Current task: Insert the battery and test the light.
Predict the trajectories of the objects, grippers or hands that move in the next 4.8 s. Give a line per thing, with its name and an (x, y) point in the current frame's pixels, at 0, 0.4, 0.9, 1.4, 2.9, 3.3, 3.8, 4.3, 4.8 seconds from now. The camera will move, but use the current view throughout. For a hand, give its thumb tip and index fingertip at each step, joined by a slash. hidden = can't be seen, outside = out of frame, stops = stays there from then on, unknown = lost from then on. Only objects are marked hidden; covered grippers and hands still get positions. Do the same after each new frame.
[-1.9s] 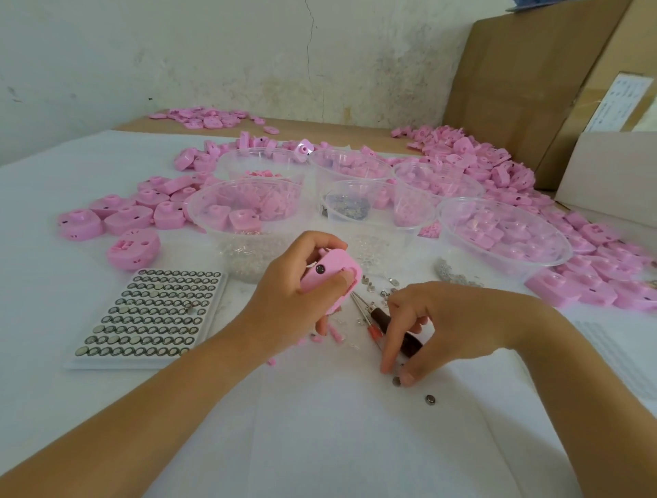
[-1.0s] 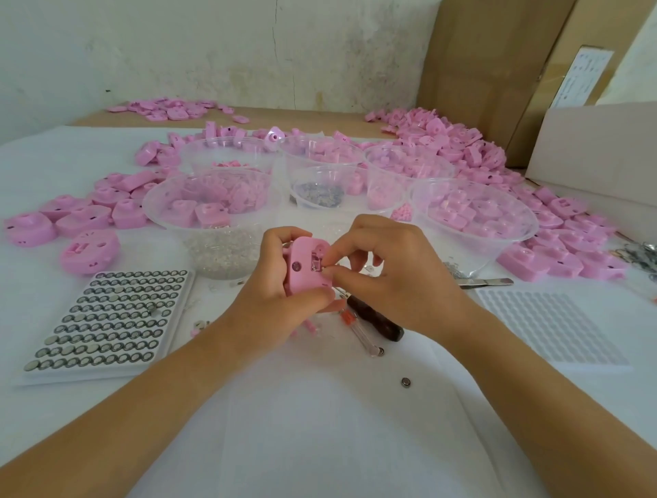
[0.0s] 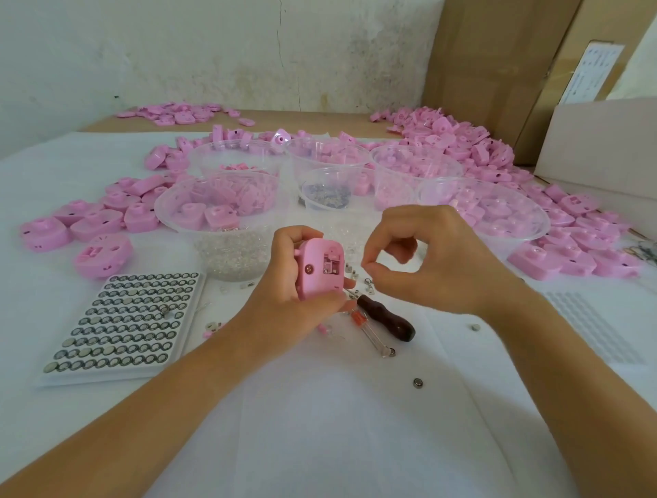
silver button battery: (391, 352) (391, 352) (370, 335) (359, 317) hidden hidden hidden hidden hidden
silver button battery: (418, 383) (418, 383) (418, 383) (418, 383) (418, 383) (387, 319) (348, 239) (331, 258) (326, 259)
left hand: (349, 293)/(329, 239) (337, 274)/(327, 242) (346, 284)/(325, 241) (343, 285)/(321, 237) (332, 293)/(322, 239) (332, 295)/(323, 241) (332, 285)/(317, 241) stops
right hand: (366, 271)/(365, 274) (390, 346)/(385, 337) (372, 330)/(367, 338) (366, 315)/(353, 313) (418, 395)/(408, 364) (401, 382)/(405, 369) (353, 242)/(353, 246) (338, 257)/(331, 257) (337, 261)/(337, 268)

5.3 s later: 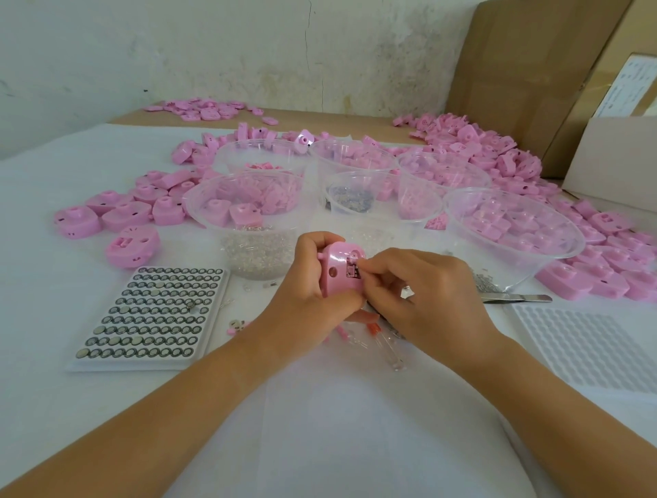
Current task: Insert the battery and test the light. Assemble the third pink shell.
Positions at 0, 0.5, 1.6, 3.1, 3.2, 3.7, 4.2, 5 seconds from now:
pink plastic toy shell: (342, 270) (328, 264) (345, 322) (400, 187) (408, 185) (400, 237) (386, 249) (265, 265)
small pink battery cover: hidden hidden hidden (292, 386) (292, 386) (292, 386) (292, 386) (271, 331)
left hand: (361, 295)/(355, 247) (345, 249)/(340, 241) (356, 278)/(368, 300) (459, 172)/(446, 180) (470, 180)/(457, 182) (459, 168)/(441, 217) (389, 200)/(408, 234) (249, 251)/(255, 250)
right hand: (369, 271)/(369, 275) (395, 254)/(366, 228) (366, 329)/(367, 314) (428, 220)/(387, 163) (432, 221)/(390, 160) (422, 203)/(394, 171) (411, 218)/(421, 236) (267, 326)/(269, 314)

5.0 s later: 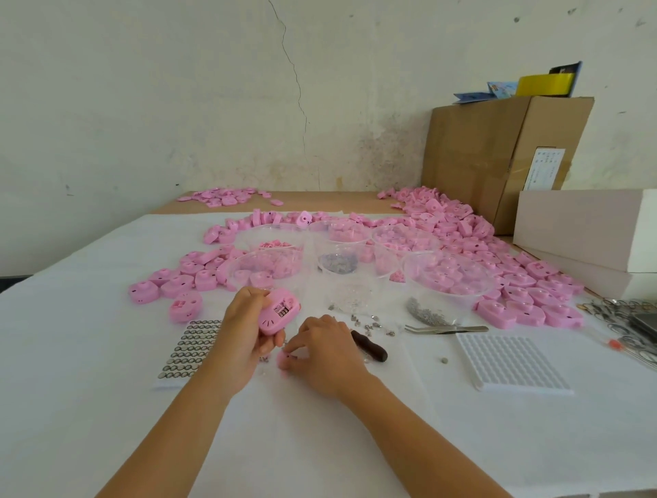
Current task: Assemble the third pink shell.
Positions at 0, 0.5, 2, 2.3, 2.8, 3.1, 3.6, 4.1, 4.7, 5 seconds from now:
pink plastic toy shell: (278, 311) (317, 313) (327, 319) (328, 319) (327, 321) (328, 319) (330, 318) (331, 323) stops
small pink battery cover: (282, 360) (345, 313) (343, 323) (342, 324) (341, 326) (340, 323) (341, 322) (341, 329) hidden hidden
left hand: (268, 303)/(272, 302) (325, 321)/(321, 302) (339, 327)/(336, 303) (337, 328)/(337, 305) (337, 329)/(338, 307) (336, 330)/(341, 305) (341, 328)/(338, 303) (345, 330)/(340, 308) (339, 333)/(340, 310) (331, 343)/(341, 313)
right hand: (279, 355)/(281, 348) (347, 312)/(348, 308) (342, 319)/(340, 312) (343, 319)/(344, 304) (343, 320)/(350, 319) (346, 315)/(350, 319) (349, 316)/(345, 321) (347, 322)/(344, 327) (343, 326)/(350, 305) (344, 327)/(334, 308)

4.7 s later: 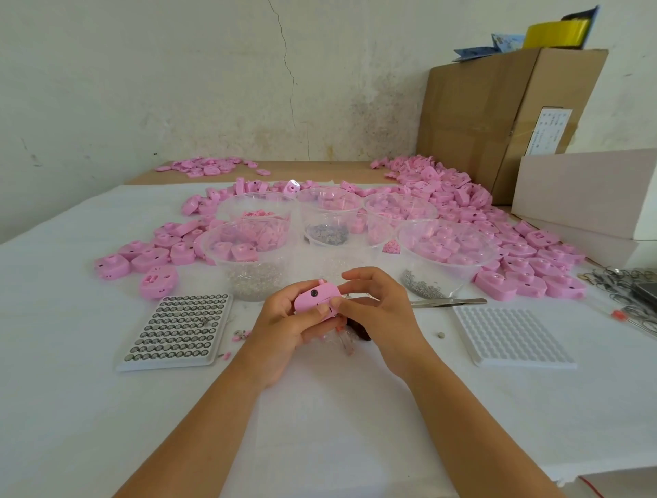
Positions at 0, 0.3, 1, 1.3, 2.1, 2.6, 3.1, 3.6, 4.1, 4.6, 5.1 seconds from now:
pink plastic toy shell: (317, 300) (318, 301) (317, 293) (325, 304) (317, 295) (323, 306) (323, 315) (321, 319) (324, 319) (303, 302) (270, 285)
left hand: (327, 308)/(328, 282) (318, 318)/(330, 286) (328, 296)/(326, 275) (338, 305)/(323, 293) (335, 305)/(335, 281) (340, 311)/(340, 290) (334, 320)/(339, 299) (337, 323)/(338, 304) (341, 316)/(341, 304) (315, 294)/(315, 284) (275, 271)/(270, 266)
right hand: (331, 300)/(339, 277) (333, 301)/(321, 280) (336, 290)/(333, 273) (342, 291)/(330, 283) (327, 301)/(329, 298) (333, 297)/(326, 291) (328, 304)/(321, 283) (334, 309)/(326, 290) (338, 310)/(327, 290) (346, 288)/(332, 277) (327, 316)/(314, 313)

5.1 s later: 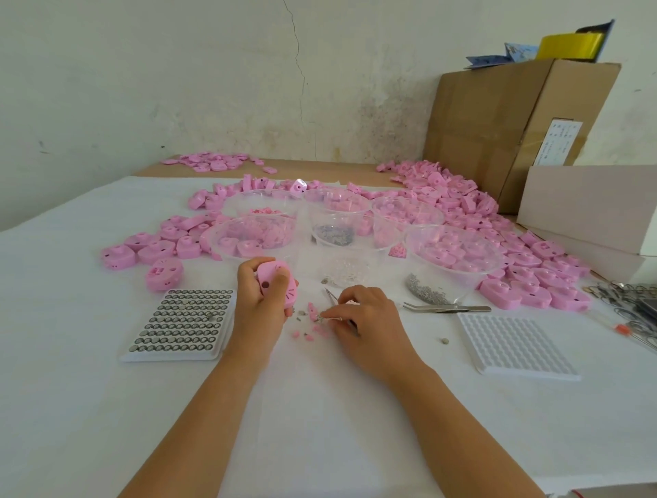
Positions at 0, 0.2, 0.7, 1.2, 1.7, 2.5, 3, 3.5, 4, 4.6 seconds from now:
pink plastic toy shell: (277, 282) (279, 285) (286, 285) (277, 280) (281, 281) (283, 282) (280, 281) (284, 281) (287, 283) (312, 299)
left hand: (282, 269)/(278, 263) (286, 270)/(279, 264) (296, 280)/(282, 267) (286, 278)/(275, 265) (290, 277)/(283, 263) (288, 277)/(287, 266) (290, 274)/(285, 263) (294, 274)/(288, 262) (298, 282)/(294, 263) (328, 295)/(329, 284)
right hand: (332, 317)/(318, 312) (319, 315)/(309, 311) (318, 317)/(316, 318) (315, 315)/(314, 320) (312, 317)/(319, 318) (295, 326)/(294, 326) (309, 323)/(306, 327) (301, 325)/(296, 327) (317, 311)/(324, 316) (332, 290)/(324, 294)

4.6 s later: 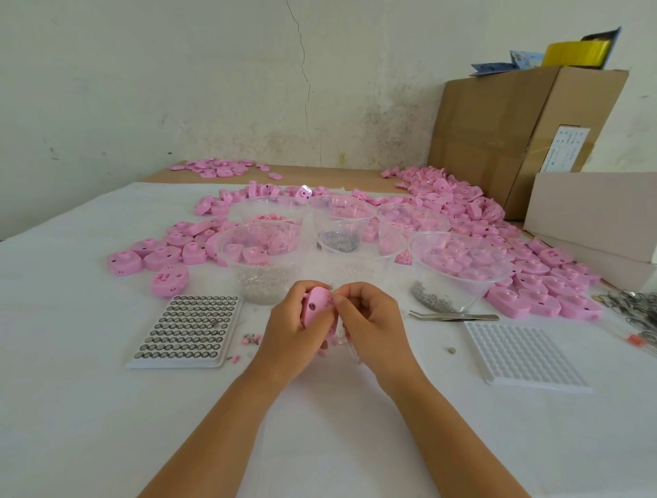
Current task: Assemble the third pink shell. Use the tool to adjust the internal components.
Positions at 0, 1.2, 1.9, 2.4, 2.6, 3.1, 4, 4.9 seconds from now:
pink plastic toy shell: (317, 307) (324, 310) (323, 308) (326, 309) (327, 311) (318, 310) (282, 293) (287, 295)
left hand: (334, 303)/(335, 292) (338, 308)/(337, 292) (336, 308)/(337, 292) (336, 311)/(338, 294) (336, 314)/(335, 292) (335, 302)/(330, 297) (300, 286)/(289, 278) (302, 290)/(300, 283)
right hand: (337, 298)/(330, 302) (336, 307)/(340, 315) (338, 306)/(335, 306) (341, 307)/(337, 310) (341, 308)/(338, 312) (341, 311)/(340, 314) (377, 286)/(378, 284) (369, 289)/(370, 287)

